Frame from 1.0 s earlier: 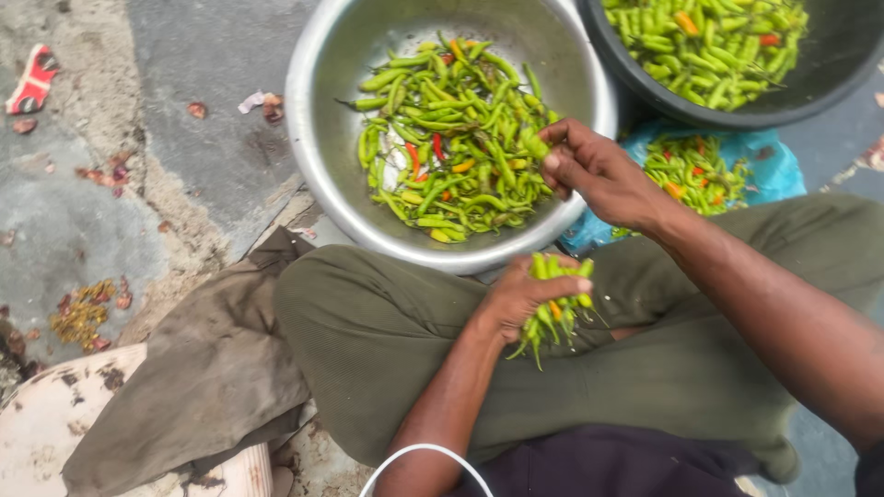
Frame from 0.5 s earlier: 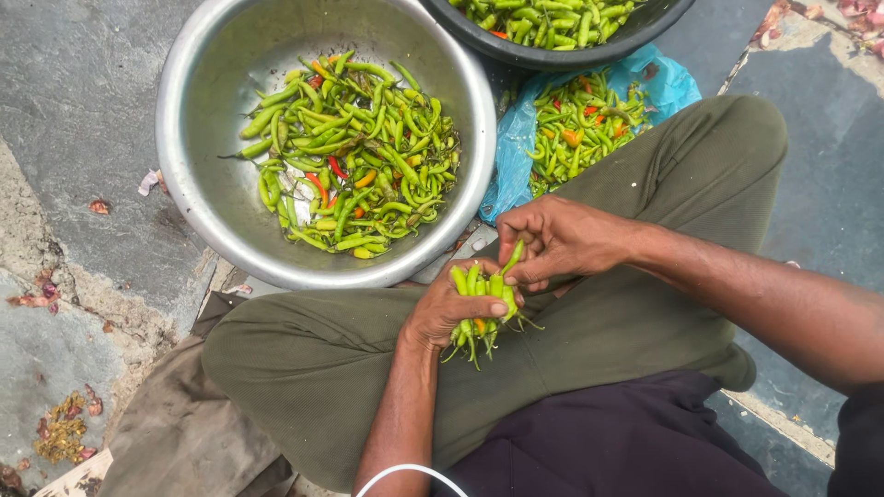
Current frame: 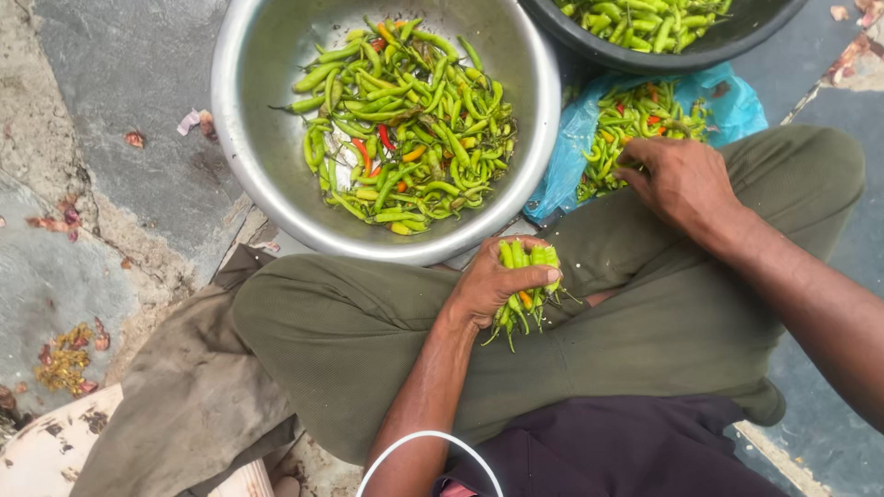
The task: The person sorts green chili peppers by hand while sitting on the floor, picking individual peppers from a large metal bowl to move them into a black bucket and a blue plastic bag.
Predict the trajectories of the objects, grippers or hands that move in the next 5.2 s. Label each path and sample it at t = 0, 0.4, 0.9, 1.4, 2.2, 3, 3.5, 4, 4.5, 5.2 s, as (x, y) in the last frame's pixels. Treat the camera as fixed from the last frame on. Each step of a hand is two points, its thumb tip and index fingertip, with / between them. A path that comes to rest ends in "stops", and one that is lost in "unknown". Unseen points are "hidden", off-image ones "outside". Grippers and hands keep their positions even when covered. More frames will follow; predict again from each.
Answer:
bunch of green chili peppers: (525, 286) (526, 283) (516, 278) (519, 284) (516, 284) (519, 289) (520, 286) (497, 270) (525, 284) (519, 292)
slender green chili pepper: hidden hidden (484, 185) (567, 238) (569, 299) (580, 158) stops
plump green chili pepper: hidden hidden hidden hidden hidden hidden hidden (545, 252) (551, 275) (547, 280)
left hand: (555, 275)/(551, 258) (552, 275)/(550, 260) (544, 265)/(544, 249) (537, 278)/(546, 257) (546, 270)/(547, 260) (550, 284)/(549, 274) (546, 280)/(544, 265) (522, 245)/(521, 239) (550, 282)/(548, 261) (548, 290)/(546, 273)
right hand: (618, 173)/(623, 153) (405, 195)/(402, 182) (501, 191)/(493, 178) (569, 265)/(561, 255) (604, 276)/(576, 272) (617, 156)/(610, 131) (443, 148)/(446, 134) (571, 250)/(558, 236) (563, 276)/(554, 254) (447, 167)/(443, 155)

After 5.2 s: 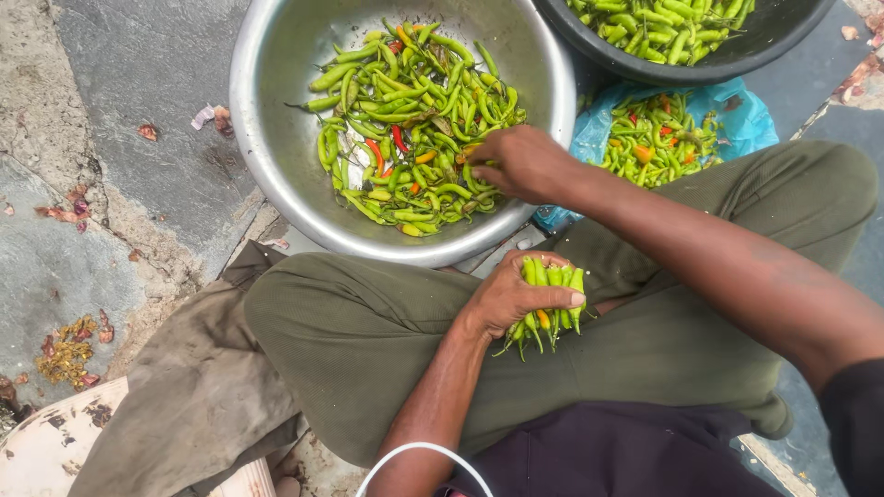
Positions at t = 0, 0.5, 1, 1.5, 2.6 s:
bunch of green chili peppers: (547, 301) (547, 299) (521, 278) (562, 314) (551, 304)
plump green chili pepper: (576, 290) (577, 287) (546, 257) (608, 332) (606, 316)
yellow-orange chili pepper: hidden hidden (578, 186) (617, 287) hidden
curved green chili pepper: hidden hidden (545, 184) (577, 183) (577, 183)
left hand: (577, 300)/(575, 284) (576, 299)/(575, 283) (545, 265)/(545, 258) (591, 318)/(595, 299) (584, 300)/(579, 285)
right hand: (478, 175)/(474, 163) (468, 173)/(469, 164) (561, 197)/(553, 193) (616, 310)/(606, 300) (625, 218)/(635, 213)

